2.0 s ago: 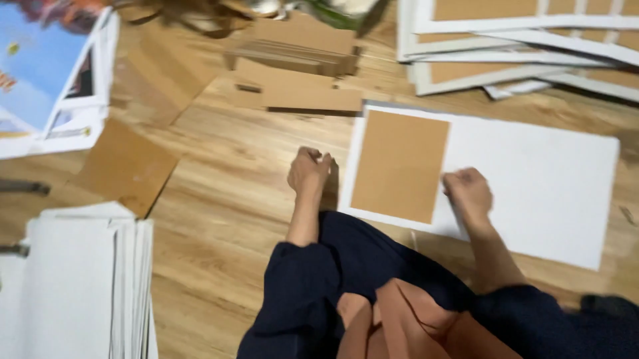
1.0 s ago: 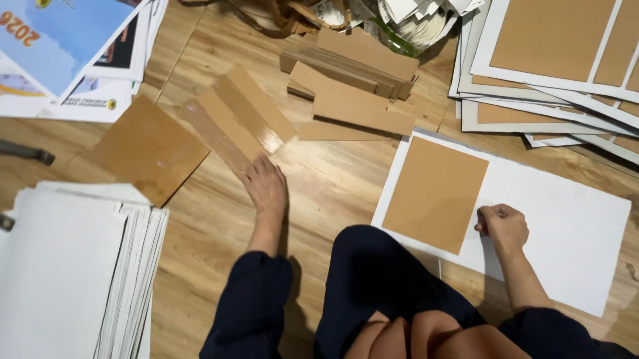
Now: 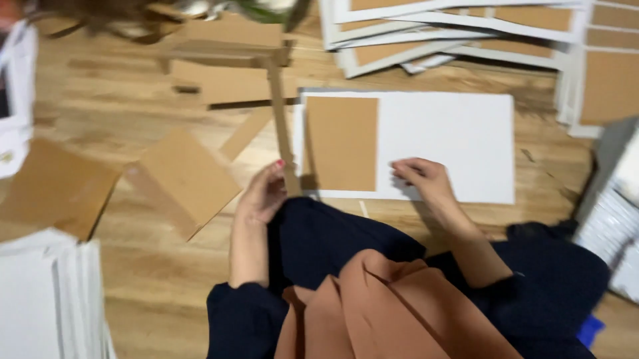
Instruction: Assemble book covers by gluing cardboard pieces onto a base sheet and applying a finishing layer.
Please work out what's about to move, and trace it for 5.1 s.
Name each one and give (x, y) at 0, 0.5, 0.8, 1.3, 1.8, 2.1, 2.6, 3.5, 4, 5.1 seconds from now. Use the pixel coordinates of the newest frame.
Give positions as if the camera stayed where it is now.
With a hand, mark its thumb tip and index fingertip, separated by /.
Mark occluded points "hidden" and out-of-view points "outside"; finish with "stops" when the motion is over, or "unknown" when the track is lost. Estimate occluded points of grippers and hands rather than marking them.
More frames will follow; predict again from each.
narrow cardboard spine strip: (282, 125) (426, 141) (417, 124) (396, 128) (394, 124) (394, 125) (392, 127) (390, 130) stops
left hand: (281, 165)/(282, 168) (396, 178)/(402, 180) (393, 165)/(397, 165) (380, 156)/(376, 124) (380, 165)/(379, 130) stops
right hand: (398, 167)/(396, 163) (423, 159)/(419, 160) (414, 145)/(411, 148) (400, 147)/(400, 147) (402, 143)/(400, 143) (402, 142)/(400, 142) (400, 144)/(400, 143) (398, 145)/(399, 145) (398, 145)/(399, 145) (400, 148)/(403, 138)

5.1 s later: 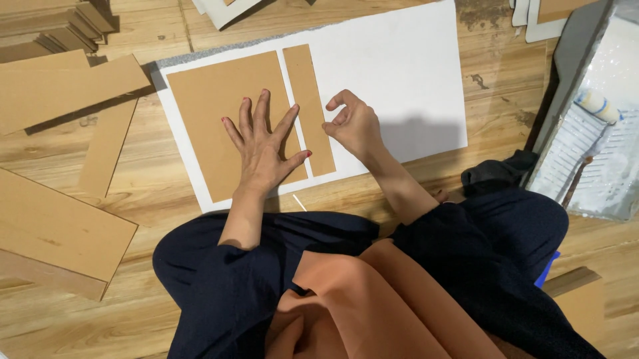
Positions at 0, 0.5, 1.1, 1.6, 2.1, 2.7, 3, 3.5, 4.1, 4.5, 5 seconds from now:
narrow cardboard spine strip: (42, 273) (42, 273) (42, 273) (25, 271) (19, 273) (20, 278) (29, 267) (26, 283) (212, 185) (354, 119) (346, 99)
glue-stained cardboard backing board: (55, 232) (55, 232) (55, 232) (55, 232) (55, 232) (56, 233) (69, 225) (60, 247) (73, 241) stops
left hand: (310, 154)/(298, 108) (310, 155)/(299, 109) (270, 144)/(232, 103) (71, 260)/(38, 300) (69, 271)/(44, 297) (58, 285)/(49, 297) (70, 279)/(57, 287) (56, 295)/(48, 293) (209, 234)/(222, 220) (323, 162)/(343, 148) (308, 124)/(313, 103)
right hand: (331, 125)/(332, 109) (331, 127)/(329, 111) (336, 121)/(341, 103) (358, 149)/(362, 136) (357, 162)/(356, 153) (334, 176)/(333, 168) (120, 314)/(91, 309) (121, 308)/(107, 288) (240, 194)/(241, 186) (370, 132)/(367, 134) (361, 113)/(361, 110)

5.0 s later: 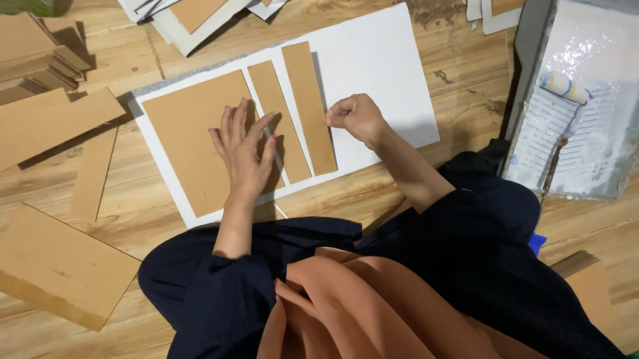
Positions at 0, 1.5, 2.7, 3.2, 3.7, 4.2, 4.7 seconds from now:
left hand: (271, 137)/(273, 117) (309, 144)/(294, 109) (308, 146)/(293, 111) (308, 146)/(293, 110) (302, 143)/(285, 105) (291, 163)/(278, 116) (291, 163)/(279, 115)
right hand: (326, 121)/(327, 118) (318, 117)/(327, 120) (322, 117)/(326, 120) (322, 116)/(326, 118) (327, 126)/(329, 114) (324, 148)/(315, 105) (326, 149)/(314, 104)

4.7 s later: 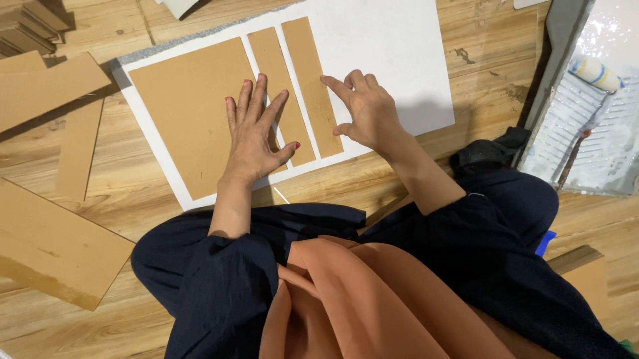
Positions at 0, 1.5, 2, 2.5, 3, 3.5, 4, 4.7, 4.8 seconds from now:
large cardboard cover panel: hidden hidden outside outside outside outside (413, 194) (388, 49) (388, 50)
left hand: (298, 146)/(287, 93) (301, 148)/(284, 92) (44, 164)/outside outside outside outside (254, 81)/(207, 74) (342, 100)/(321, 57) (345, 106)/(324, 62)
right hand: (337, 132)/(328, 82) (339, 134)/(328, 81) (346, 108)/(353, 64) (313, 138)/(316, 106) (315, 143)/(317, 117) (177, 184)/(154, 154) (445, 80)/(446, 87) (438, 58)/(440, 61) (438, 60)/(439, 62)

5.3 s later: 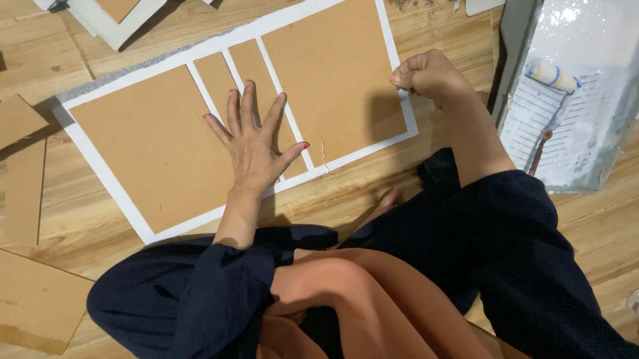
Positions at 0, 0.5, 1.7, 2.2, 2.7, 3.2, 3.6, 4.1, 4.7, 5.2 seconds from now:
left hand: (309, 142)/(284, 95) (310, 142)/(286, 96) (310, 142)/(286, 97) (310, 143)/(286, 95) (311, 143)/(286, 94) (312, 146)/(272, 93) (314, 153)/(275, 113) (322, 162)/(287, 122) (317, 162)/(292, 125) (317, 163)/(292, 125)
right hand: (393, 79)/(395, 84) (386, 82)/(393, 83) (386, 83)/(394, 84) (385, 83)/(395, 82) (384, 81)/(394, 83) (386, 83)/(392, 83) (425, 65)/(418, 69) (383, 62)/(380, 36) (384, 57)/(376, 30) (388, 57)/(375, 31)

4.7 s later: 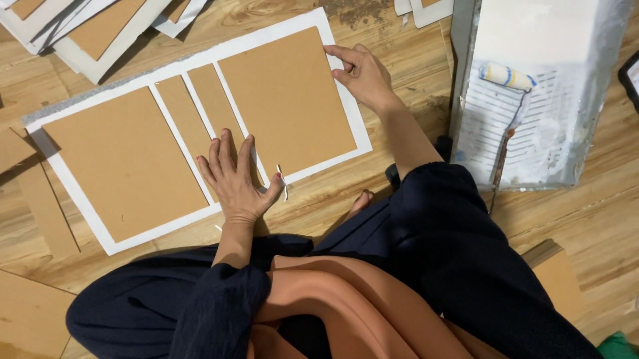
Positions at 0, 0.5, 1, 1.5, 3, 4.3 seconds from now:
left hand: (278, 171)/(252, 138) (279, 172)/(252, 139) (270, 177)/(242, 138) (272, 185)/(249, 140) (268, 185)/(247, 139) (150, 182)/(158, 181)
right hand: (337, 72)/(326, 48) (341, 71)/(326, 49) (376, 111)/(369, 107) (356, 123)/(359, 117) (354, 130)/(356, 123) (246, 177)/(227, 140)

